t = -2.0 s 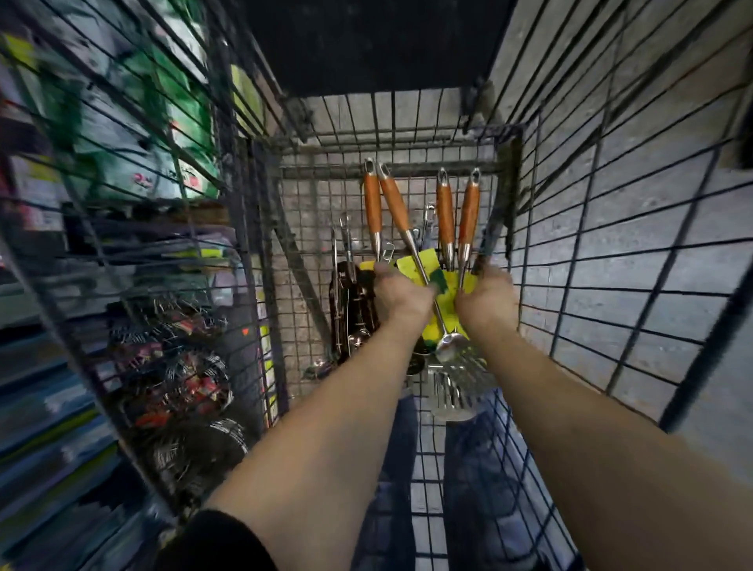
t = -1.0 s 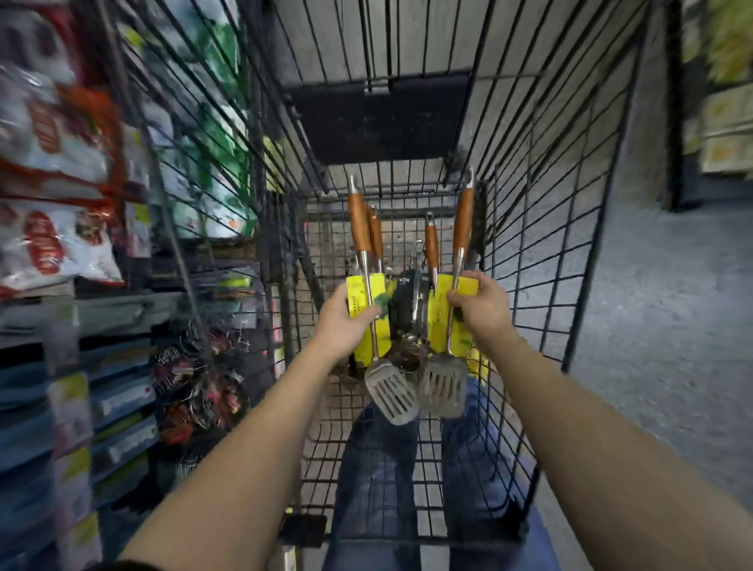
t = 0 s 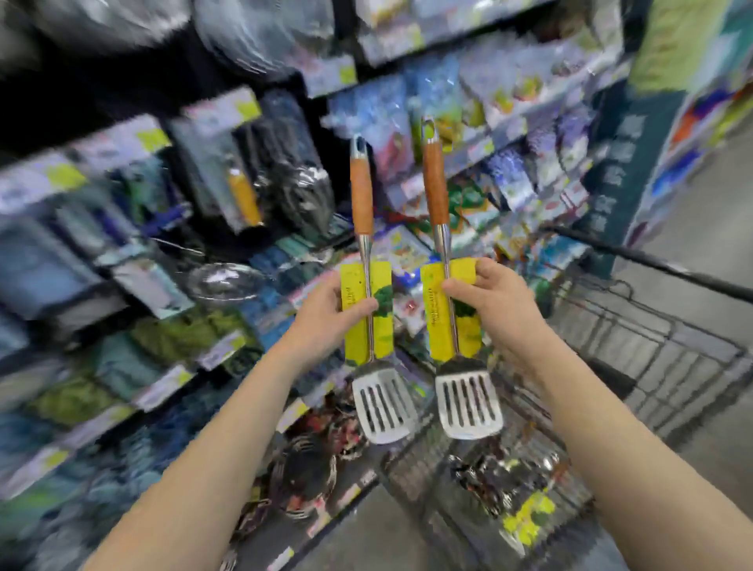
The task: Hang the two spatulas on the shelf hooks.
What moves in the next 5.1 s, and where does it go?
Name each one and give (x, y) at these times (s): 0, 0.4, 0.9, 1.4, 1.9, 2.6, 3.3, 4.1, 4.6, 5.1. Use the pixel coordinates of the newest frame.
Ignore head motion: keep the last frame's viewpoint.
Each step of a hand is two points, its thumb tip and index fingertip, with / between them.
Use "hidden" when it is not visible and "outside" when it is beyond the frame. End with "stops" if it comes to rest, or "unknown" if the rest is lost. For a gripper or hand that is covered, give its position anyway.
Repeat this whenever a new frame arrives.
wooden-handled slotted spatula with yellow card: (368, 297) outside outside outside outside hidden hidden hidden hidden hidden
wooden-handled slotted spatula with yellow card: (449, 288) (120, 275) outside outside outside hidden hidden hidden outside hidden
left hand: (376, 299)/(378, 283) (68, 303)/(60, 275) outside outside outside unknown
right hand: (443, 289)/(443, 281) (161, 264)/(170, 256) outside outside outside unknown

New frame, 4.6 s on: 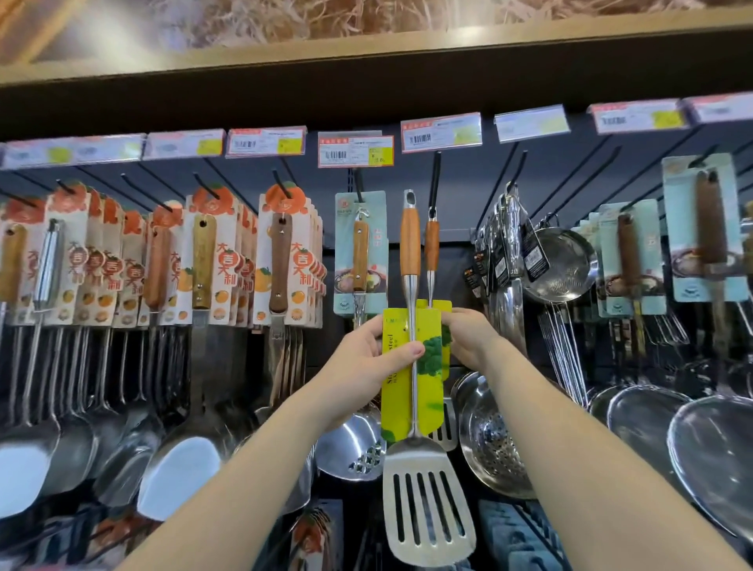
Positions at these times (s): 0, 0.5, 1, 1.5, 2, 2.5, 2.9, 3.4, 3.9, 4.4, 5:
wooden-handled slotted spatula with yellow card: (413, 367) (420, 349) (447, 314) (449, 316) (450, 318) (450, 311) (449, 324) (437, 328) (443, 325) (432, 330) hidden
wooden-handled slotted spatula with yellow card: (438, 330) (434, 256) (434, 256) (434, 256) (434, 256) hidden hidden hidden hidden hidden hidden
left hand: (416, 345)/(422, 325) (428, 328)/(418, 312) (450, 296)/(440, 280) (446, 293)/(441, 283) (446, 288)/(442, 279) (445, 278)/(439, 271) (446, 303)/(435, 296) (436, 313)/(423, 311) (438, 332)/(417, 307) (511, 416)/(503, 383) unknown
right hand: (424, 319)/(421, 323) (454, 295)/(448, 296) (451, 306)/(444, 298) (455, 310)/(445, 297) (455, 303)/(446, 290) (455, 295)/(444, 285) (453, 313)/(448, 307) (436, 317)/(444, 325) (448, 343)/(459, 332) (563, 423)/(547, 394) unknown

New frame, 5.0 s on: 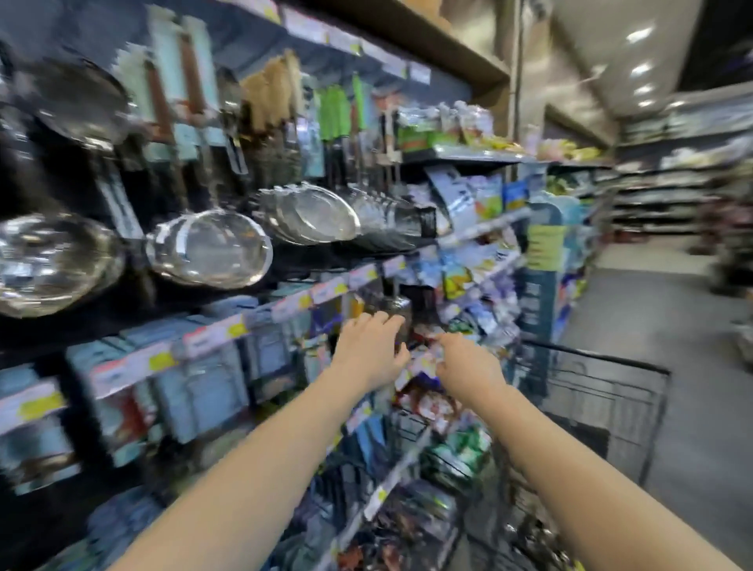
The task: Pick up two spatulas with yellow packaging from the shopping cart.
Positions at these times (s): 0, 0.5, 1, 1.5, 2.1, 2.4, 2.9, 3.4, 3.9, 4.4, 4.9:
wooden-handled slotted spatula with yellow card: hidden hidden (552, 532) (552, 532) (552, 532) (552, 532) (552, 532) (552, 532) (552, 532) (552, 532) (555, 502)
wooden-handled slotted spatula with yellow card: hidden (585, 569) (585, 569) (585, 569) (585, 569) (586, 568) outside (590, 570) (590, 561) (592, 558) (595, 538)
steel slotted spoon with black card: hidden hidden (568, 560) (568, 560) (568, 560) (568, 560) (568, 560) (568, 560) (570, 547) (576, 542) (572, 511)
left hand: (408, 342)/(401, 315) (532, 403)/(518, 391) (530, 445)/(521, 439) (532, 476)/(527, 471) (554, 528)/(546, 524) (554, 528)/(549, 521) (551, 519)/(545, 519) (558, 520)/(554, 523) (568, 519)/(562, 524) (564, 526)/(565, 523) (563, 492)/(564, 489)
right hand: (442, 359)/(436, 345) (575, 417)/(568, 401) (564, 459)/(564, 451) (567, 492)/(574, 497) (578, 539)/(586, 545) (576, 547)/(597, 553) (581, 563)/(589, 570) (584, 551)/(595, 561) (584, 547)/(587, 549) (585, 545)/(589, 545) (587, 517)/(600, 527)

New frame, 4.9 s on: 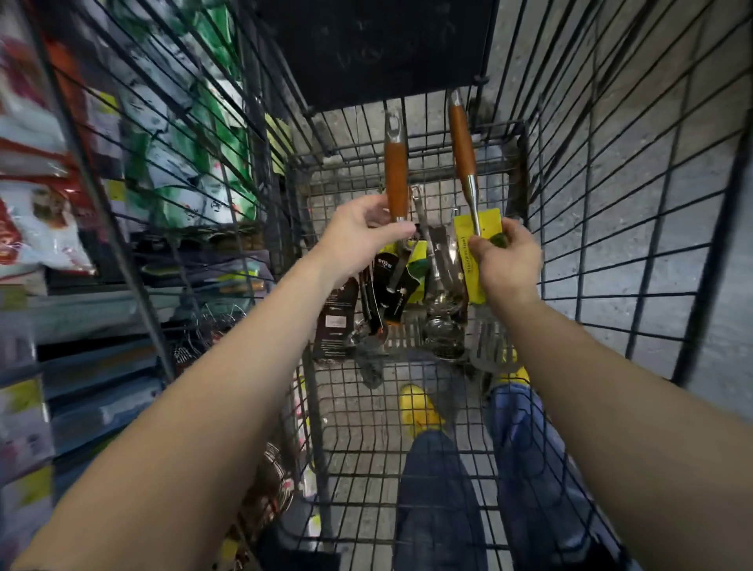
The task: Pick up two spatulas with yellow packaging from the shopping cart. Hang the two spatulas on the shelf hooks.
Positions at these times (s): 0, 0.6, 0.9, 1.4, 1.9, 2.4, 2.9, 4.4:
wooden-handled slotted spatula with yellow card: (402, 261) (411, 207) (378, 309) outside hidden hidden hidden hidden
wooden-handled slotted spatula with yellow card: (480, 245) (481, 300) (495, 319) (455, 532) hidden hidden hidden hidden
left hand: (411, 229)/(409, 211) (420, 162)/(421, 114) (411, 184)/(422, 138) unknown
right hand: (465, 232)/(487, 218) (473, 286)/(497, 265) (494, 335)/(492, 313) outside unknown

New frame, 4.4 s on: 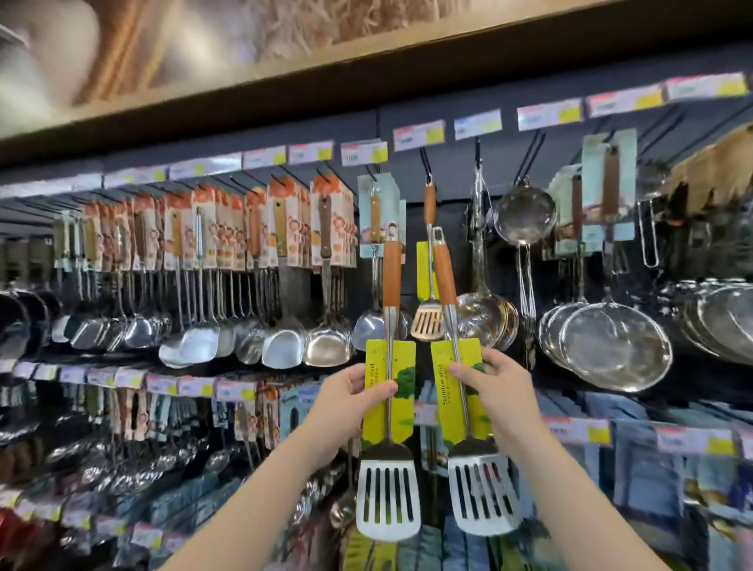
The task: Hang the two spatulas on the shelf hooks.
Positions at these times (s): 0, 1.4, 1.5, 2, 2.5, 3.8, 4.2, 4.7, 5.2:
wooden-handled slotted spatula with yellow card: (389, 379) (355, 280) (355, 280) (359, 278) (371, 283) (408, 261) (413, 255) (419, 265) (414, 263)
wooden-handled slotted spatula with yellow card: (459, 377) (415, 260) (415, 260) (420, 256) (430, 267) hidden hidden hidden hidden
left hand: (390, 384)/(395, 371) (366, 277)/(372, 272) (366, 277)/(372, 271) (368, 277)/(374, 271) (380, 284)/(385, 278) (410, 254)/(414, 246) (415, 250)/(419, 243) (424, 263)/(423, 262) (422, 266)/(414, 252)
right hand: (443, 361)/(455, 342) (413, 246)/(420, 241) (412, 245)/(414, 240) (414, 246)/(412, 241) (422, 255)/(445, 256) (428, 254)/(420, 251) (431, 248)/(423, 248) (432, 260)/(434, 269) (452, 271)/(456, 266)

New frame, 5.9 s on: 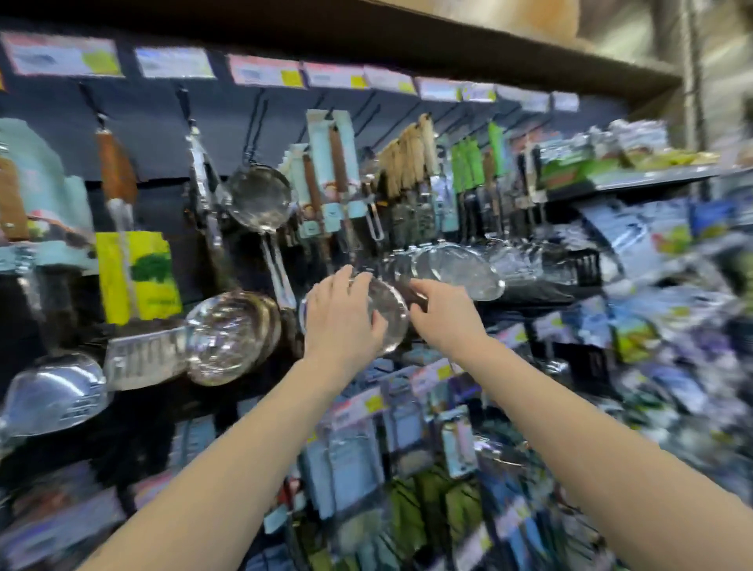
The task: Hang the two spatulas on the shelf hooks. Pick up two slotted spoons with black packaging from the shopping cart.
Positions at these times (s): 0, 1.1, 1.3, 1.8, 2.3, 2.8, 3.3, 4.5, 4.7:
steel slotted spoon with black card: hidden outside outside outside outside outside outside outside (700, 567)
left hand: (376, 315)/(364, 280) outside outside outside outside outside outside outside outside
right hand: (416, 306)/(411, 285) outside outside outside outside outside outside outside outside

